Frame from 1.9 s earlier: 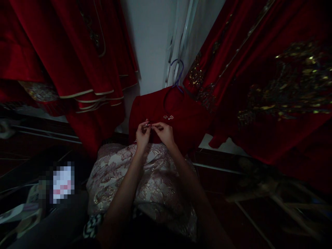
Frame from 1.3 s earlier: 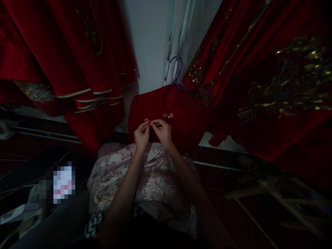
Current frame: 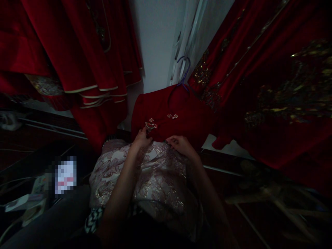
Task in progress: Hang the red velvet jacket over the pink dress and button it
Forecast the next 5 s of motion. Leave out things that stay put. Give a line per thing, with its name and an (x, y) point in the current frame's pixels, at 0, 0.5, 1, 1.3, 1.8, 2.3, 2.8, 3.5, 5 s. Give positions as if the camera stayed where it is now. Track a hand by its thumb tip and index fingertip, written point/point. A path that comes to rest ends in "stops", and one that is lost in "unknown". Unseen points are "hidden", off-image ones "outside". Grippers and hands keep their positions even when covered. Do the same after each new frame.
left hand: (151, 138)/(149, 130) (150, 141)/(152, 134) (147, 130)/(146, 128) (157, 152)/(162, 144) (160, 135)/(160, 132) (161, 141)/(157, 139) (162, 141)/(160, 140) (160, 141)/(159, 142) (162, 140)/(159, 141)
right hand: (168, 140)/(166, 141) (168, 147)/(172, 139) (167, 143)/(169, 140) (178, 147)/(179, 144) (171, 139)/(176, 135) (167, 137)/(165, 133) (166, 138)/(164, 134) (165, 139)/(163, 134) (164, 141)/(165, 139)

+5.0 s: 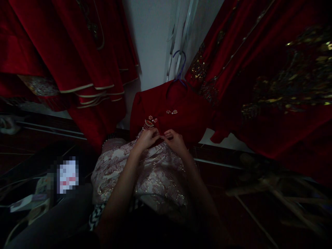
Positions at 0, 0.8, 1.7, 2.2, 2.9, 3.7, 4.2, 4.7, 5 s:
red velvet jacket: (171, 111) (173, 111) (177, 111) (177, 111) (183, 112) (176, 112) (175, 96) (171, 101) (160, 111)
pink brocade dress: (150, 172) (150, 172) (150, 172) (150, 172) (150, 172) (150, 172) (150, 172) (156, 166) (158, 167)
left hand: (161, 136)/(158, 137) (160, 137)/(157, 136) (153, 123)/(155, 122) (154, 124)/(152, 124) (176, 115)/(175, 113) (167, 110)/(171, 106) (152, 106)/(146, 89) (133, 90)/(132, 91) unknown
right hand: (163, 137)/(164, 135) (163, 138)/(163, 135) (165, 149)/(164, 146) (163, 149)/(162, 146) (176, 153)/(173, 150) (169, 100)/(184, 99) (192, 95)/(199, 94) (198, 101)/(198, 110) (209, 101)/(207, 107)

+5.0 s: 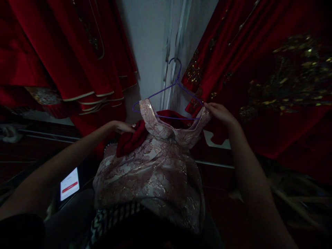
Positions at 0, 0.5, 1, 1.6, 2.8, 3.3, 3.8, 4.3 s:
red velvet jacket: (156, 116) (135, 136) stops
right hand: (205, 104)/(204, 109) (203, 105)/(203, 105) (211, 108)/(210, 108) (190, 129)/(189, 130) (216, 123)/(212, 122) (202, 99)/(200, 99) (203, 99)/(203, 100) (204, 99)/(204, 100)

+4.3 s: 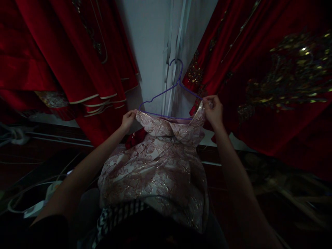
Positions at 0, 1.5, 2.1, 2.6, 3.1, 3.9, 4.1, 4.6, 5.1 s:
red velvet jacket: (135, 138) (135, 138) (135, 138) (135, 138) (137, 136) (131, 121) (147, 118) (143, 120) (143, 118)
left hand: (137, 111)/(138, 114) (131, 111)/(133, 110) (130, 112)/(132, 111) (147, 99)/(148, 100) (141, 136)/(138, 129) (147, 94)/(145, 96) (165, 85)/(164, 86) (159, 93)/(156, 92) (155, 99)/(151, 96)
right hand: (205, 99)/(205, 100) (204, 100)/(203, 101) (203, 100)/(203, 101) (202, 101)/(202, 103) (201, 102)/(200, 103) (200, 103)/(200, 104) (199, 104)/(199, 105) (172, 115)/(172, 118) unknown

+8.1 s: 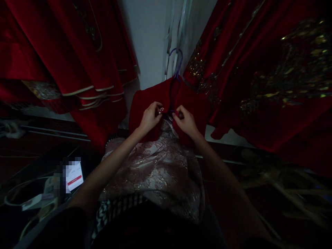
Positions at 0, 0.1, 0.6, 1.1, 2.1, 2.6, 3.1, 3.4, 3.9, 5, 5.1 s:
left hand: (161, 115)/(163, 107) (164, 117)/(161, 109) (165, 119)/(165, 118) (168, 119)/(169, 118) (171, 119)/(171, 118) (171, 119)/(172, 118) (169, 118)/(168, 115) (169, 119)/(170, 117) (169, 121)/(172, 116) (152, 121)/(151, 120) (153, 121)/(151, 119)
right hand: (174, 114)/(177, 116) (173, 113)/(176, 115) (171, 119)/(171, 115) (173, 115)/(170, 112) (174, 117)/(173, 110) (175, 117)/(174, 111) (172, 124)/(181, 110) (173, 129)/(179, 118) (182, 136)/(186, 129) (161, 131)/(163, 131) (159, 129)/(162, 129)

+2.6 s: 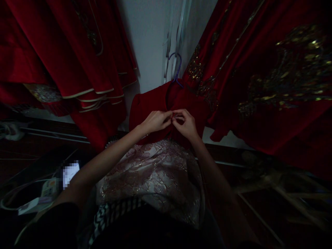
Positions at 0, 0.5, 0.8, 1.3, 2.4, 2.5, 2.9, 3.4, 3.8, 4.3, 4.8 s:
left hand: (170, 121)/(171, 121) (168, 121)/(167, 118) (169, 121)/(170, 119) (169, 124)/(171, 119) (152, 124)/(151, 122) (152, 123)/(151, 122) (151, 123)/(152, 121) (154, 125)/(152, 122) (153, 125)/(152, 123) (151, 127)/(151, 127) (157, 135)/(156, 130)
right hand: (174, 119)/(173, 113) (172, 127)/(180, 112) (172, 132)/(178, 120) (181, 138)/(185, 132) (160, 133)/(163, 133) (159, 131)/(161, 131) (156, 124)/(159, 124) (156, 123)/(157, 124) (155, 123)/(157, 124) (167, 132)/(165, 131) (167, 143)/(165, 138)

